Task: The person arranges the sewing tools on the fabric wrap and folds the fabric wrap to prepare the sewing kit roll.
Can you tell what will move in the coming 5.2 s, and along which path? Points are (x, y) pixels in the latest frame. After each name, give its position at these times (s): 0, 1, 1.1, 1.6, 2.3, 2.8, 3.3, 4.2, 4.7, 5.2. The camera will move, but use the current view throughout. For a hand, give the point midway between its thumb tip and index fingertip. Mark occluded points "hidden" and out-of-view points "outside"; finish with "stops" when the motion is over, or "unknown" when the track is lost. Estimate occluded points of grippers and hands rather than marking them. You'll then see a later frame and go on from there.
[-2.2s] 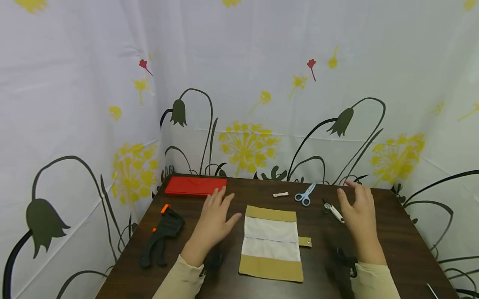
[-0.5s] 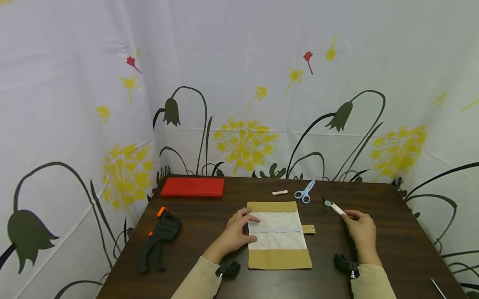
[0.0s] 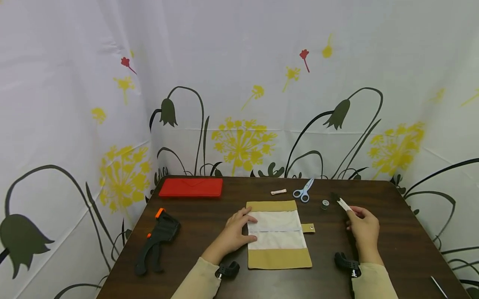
white thread snips with black tip: (342, 203) (323, 201) (318, 205) (285, 198) (269, 209) (264, 214) (263, 215) (255, 221) (253, 227) (253, 230)
left hand: (248, 229) (245, 231) (246, 231) (245, 230) (243, 230) (242, 228) (242, 227) (241, 226) (242, 220) (243, 221)
right hand: (337, 207) (318, 198) (312, 198) (283, 189) (267, 201) (262, 204) (261, 204) (252, 209) (249, 213) (248, 216)

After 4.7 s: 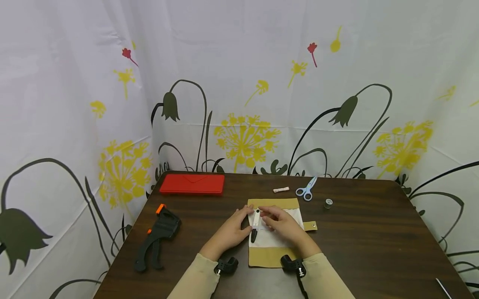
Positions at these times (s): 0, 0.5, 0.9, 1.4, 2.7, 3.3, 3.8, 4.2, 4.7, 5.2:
small green thread spool: (329, 203) (329, 203) (329, 203) (329, 203) (329, 203) (329, 204) (327, 202) (317, 194) (302, 192) (277, 200)
left hand: (244, 218) (245, 218) (244, 217) (244, 218) (244, 218) (254, 225) stops
right hand: (251, 211) (250, 214) (250, 216) (253, 212) (322, 193) (315, 199) (315, 197) (307, 191) (294, 191) (269, 199)

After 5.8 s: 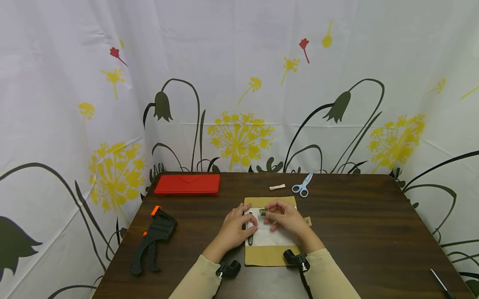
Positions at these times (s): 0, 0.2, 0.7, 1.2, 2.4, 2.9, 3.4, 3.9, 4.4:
small green thread spool: (264, 213) (263, 215) (261, 220) (261, 222) (261, 225) stops
right hand: (256, 209) (254, 212) (254, 218) (252, 218) (251, 221) (250, 222) (250, 225) (251, 221) (272, 197)

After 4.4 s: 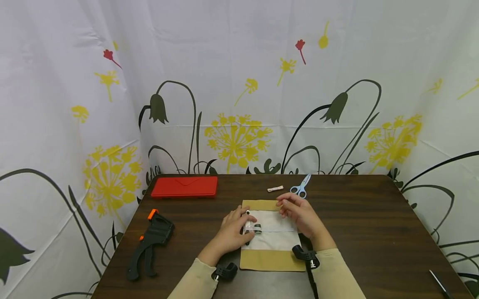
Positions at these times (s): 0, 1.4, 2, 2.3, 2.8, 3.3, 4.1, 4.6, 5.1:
light blue scissors: (301, 187) (307, 193) (313, 195) (313, 196) (316, 196) (315, 187) (289, 196) (279, 204) (279, 204)
right hand: (270, 199) (304, 198) (307, 198) (308, 199) (309, 199) (310, 186) (286, 189) (274, 196) (276, 194)

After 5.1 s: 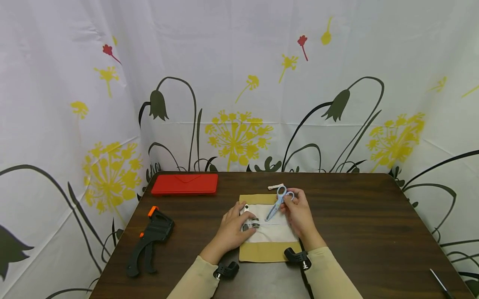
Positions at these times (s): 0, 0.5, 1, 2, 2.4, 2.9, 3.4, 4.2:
light blue scissors: (279, 202) (277, 202) (271, 207) (265, 220) stops
right hand: (277, 192) (273, 194) (266, 196) (258, 207) (257, 208) (259, 205) (271, 188) (268, 185)

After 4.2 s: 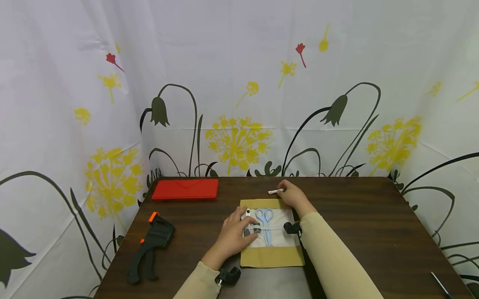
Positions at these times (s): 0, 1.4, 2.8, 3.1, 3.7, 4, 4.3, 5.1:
small pale pink seam ripper: (276, 191) (293, 189) (280, 211) (280, 212) (279, 214) stops
left hand: (247, 227) (247, 228) (260, 221) (263, 225) stops
right hand: (268, 189) (285, 189) (271, 207) (270, 206) (269, 207) (267, 209) (267, 211) (266, 214)

